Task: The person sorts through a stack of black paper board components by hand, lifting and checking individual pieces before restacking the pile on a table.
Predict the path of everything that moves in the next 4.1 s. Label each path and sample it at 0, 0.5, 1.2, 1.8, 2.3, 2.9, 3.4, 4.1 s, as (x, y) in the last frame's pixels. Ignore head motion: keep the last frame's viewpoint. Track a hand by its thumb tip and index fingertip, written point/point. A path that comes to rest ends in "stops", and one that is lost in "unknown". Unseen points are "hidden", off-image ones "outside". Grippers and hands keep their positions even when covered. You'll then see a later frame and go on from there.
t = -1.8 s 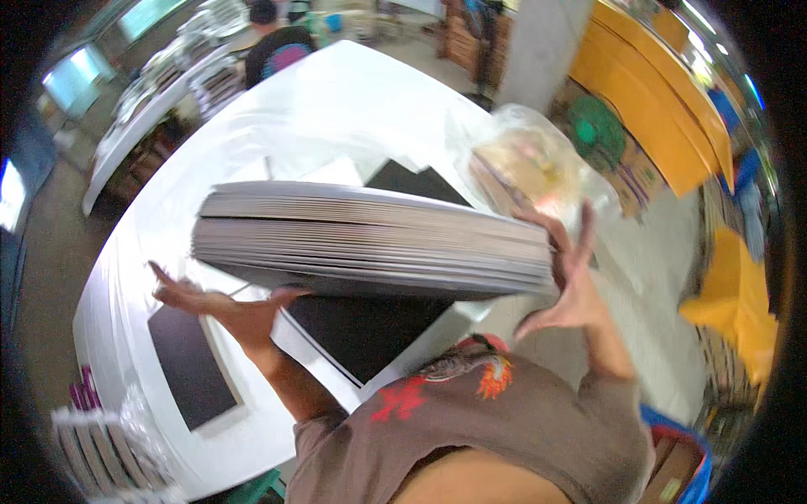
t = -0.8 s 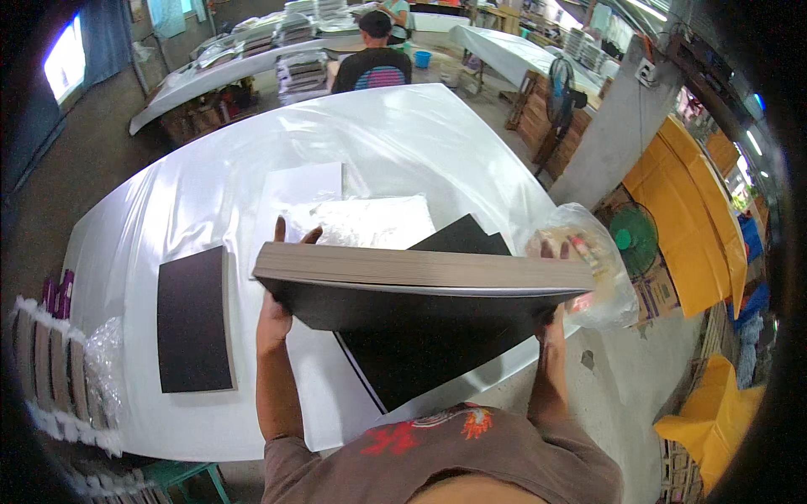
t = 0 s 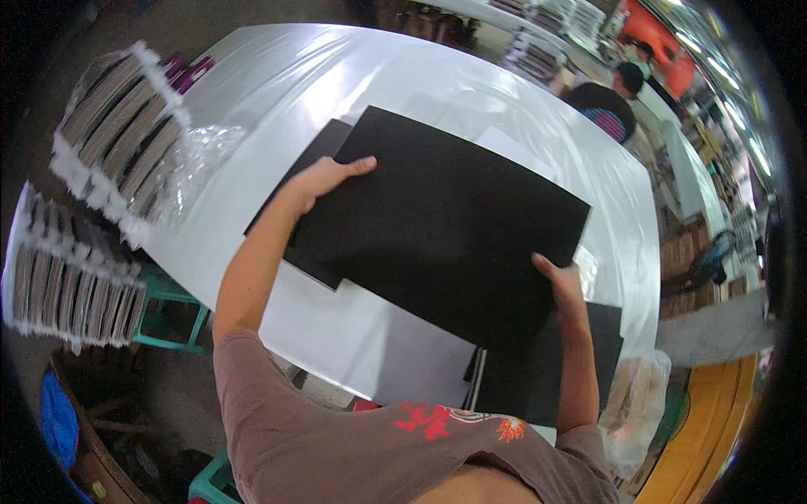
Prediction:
stack of black paper boards: (441, 227) (335, 198) (380, 206) stops
thick stack of black paper boards: (549, 372) (549, 372) (549, 372) (582, 362) (590, 374) (622, 380) (644, 401) (579, 381)
left hand: (377, 165)/(363, 181) (281, 161)/(270, 173) (355, 169)/(331, 130) (488, 297)/(482, 300) (505, 286)/(492, 290) (501, 295)/(496, 292) (424, 345)/(443, 285) (401, 338)/(408, 286)
right hand: (536, 258)/(538, 251) (385, 207)/(392, 220) (447, 213)/(461, 203) (612, 346)/(591, 343) (597, 365)/(596, 350) (634, 368)/(627, 351) (658, 400)/(679, 356) (596, 423)/(645, 381)

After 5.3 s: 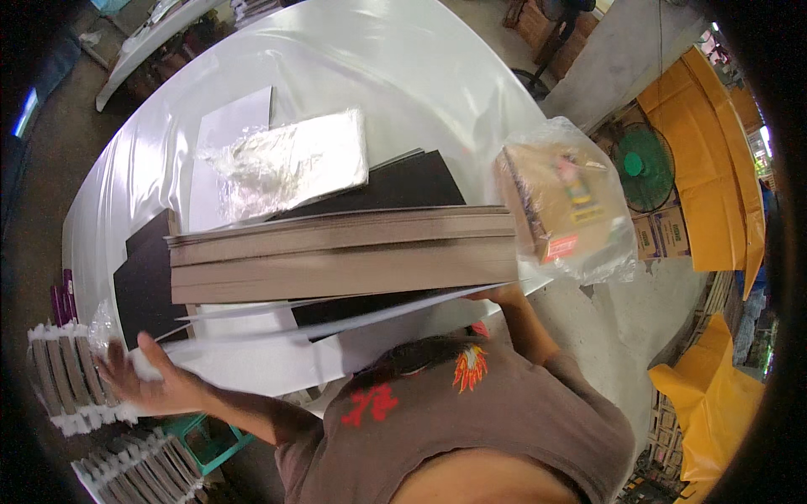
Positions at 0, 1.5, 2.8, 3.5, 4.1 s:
thick stack of black paper boards: (343, 256) (356, 271) (347, 266) (346, 260) (345, 255)
left hand: (137, 330)/(100, 353) (423, 303)/(357, 263) (395, 301)/(372, 245) (420, 318)/(369, 249) (404, 313)/(367, 252)
right hand: (452, 294)/(471, 229) (493, 234)/(427, 199) (464, 229)/(431, 194) (465, 226)/(427, 164) (451, 218)/(415, 160)

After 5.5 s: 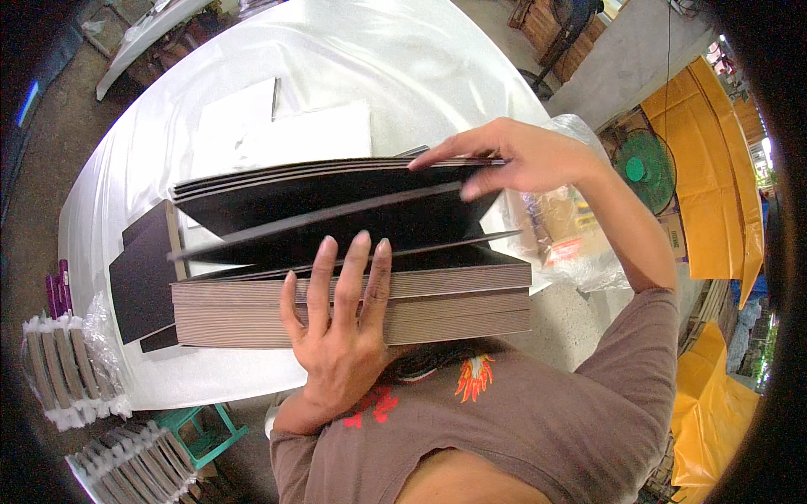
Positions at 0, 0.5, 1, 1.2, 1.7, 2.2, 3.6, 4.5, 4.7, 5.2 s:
thick stack of black paper boards: (353, 258) (355, 260) (355, 258) (354, 258) (350, 261) (354, 261) (341, 278) (330, 271) (331, 265) (334, 277)
white sheet: hidden hidden hidden hidden (360, 240) (381, 242) (341, 247) (131, 122) (155, 124) (227, 137)
left hand: (406, 303)/(383, 250) (387, 295)/(387, 251) (413, 328)/(390, 255) (411, 331)/(395, 257) (417, 331)/(397, 255) (404, 338)/(402, 259) (304, 294)/(294, 262) (111, 165)/(106, 169) (132, 165)/(127, 172) (169, 165)/(153, 179)
right hand: (467, 206)/(423, 169) (472, 203)/(433, 181) (482, 250)/(427, 173) (490, 266)/(427, 174) (488, 239)/(429, 186) (482, 256)/(432, 177) (485, 257)/(424, 162) (465, 218)/(446, 176) (464, 226)/(446, 184) (468, 243)/(454, 194)

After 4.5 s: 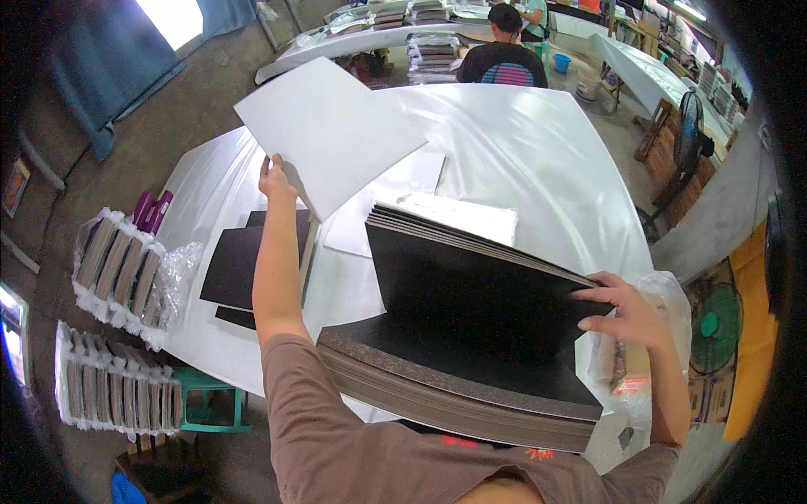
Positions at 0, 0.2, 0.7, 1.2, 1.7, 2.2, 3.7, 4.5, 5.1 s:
thick stack of black paper boards: (464, 340) (467, 336) (466, 346) (477, 353) (491, 330) stops
white sheet: (328, 132) (345, 146) (399, 190) stops
left hand: (277, 153)/(267, 153) (295, 165)/(285, 168) (325, 185)/(302, 188) (424, 430)/(444, 396) (462, 395)/(493, 326) (455, 397)/(487, 334) (456, 396)/(489, 336) (455, 393)/(489, 335) (454, 390)/(483, 331)
right hand: (581, 331)/(576, 296) (578, 337)/(574, 302) (577, 350)/(578, 312) (591, 402)/(577, 308) (575, 378)/(570, 302) (579, 372)/(568, 306) (574, 359)/(561, 285) (578, 378)/(563, 308) (584, 369)/(560, 309)

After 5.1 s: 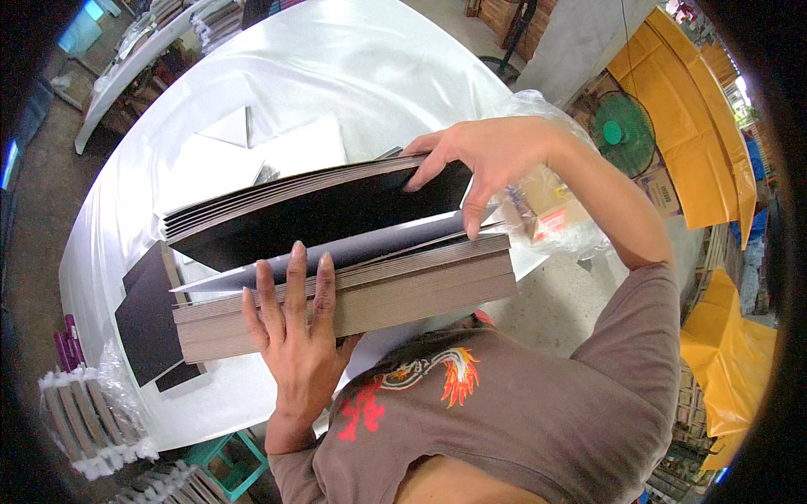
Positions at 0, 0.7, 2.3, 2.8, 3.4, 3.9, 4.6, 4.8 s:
right hand: (479, 238)/(413, 186) (437, 207)/(399, 167) (469, 237)/(417, 166) (471, 214)/(409, 170) (473, 242)/(417, 174) (444, 198)/(404, 170) (451, 186)/(399, 160) (437, 185)/(405, 166)

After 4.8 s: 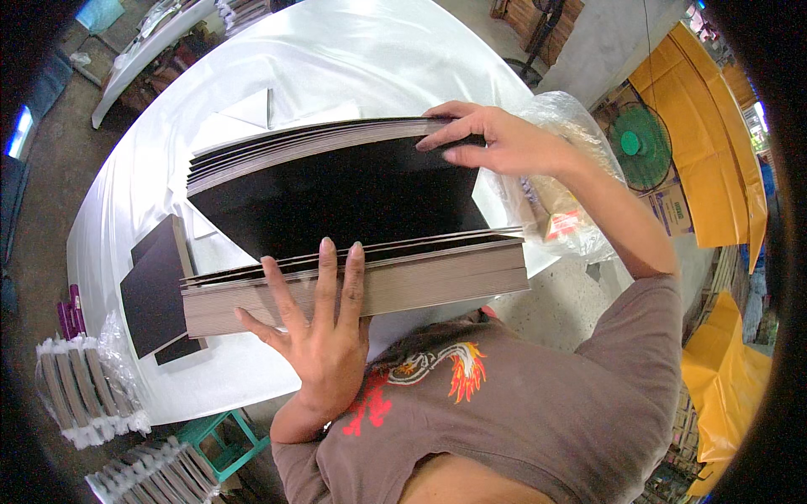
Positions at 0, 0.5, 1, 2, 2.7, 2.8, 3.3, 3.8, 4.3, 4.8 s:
right hand: (455, 173)/(424, 152) (478, 209)/(426, 150) (469, 221)/(439, 157) (488, 238)/(431, 156) (491, 236)/(429, 154) (492, 236)/(430, 154) (473, 170)/(439, 163) (502, 228)/(441, 157) (473, 186)/(433, 164) (516, 238)/(442, 168)

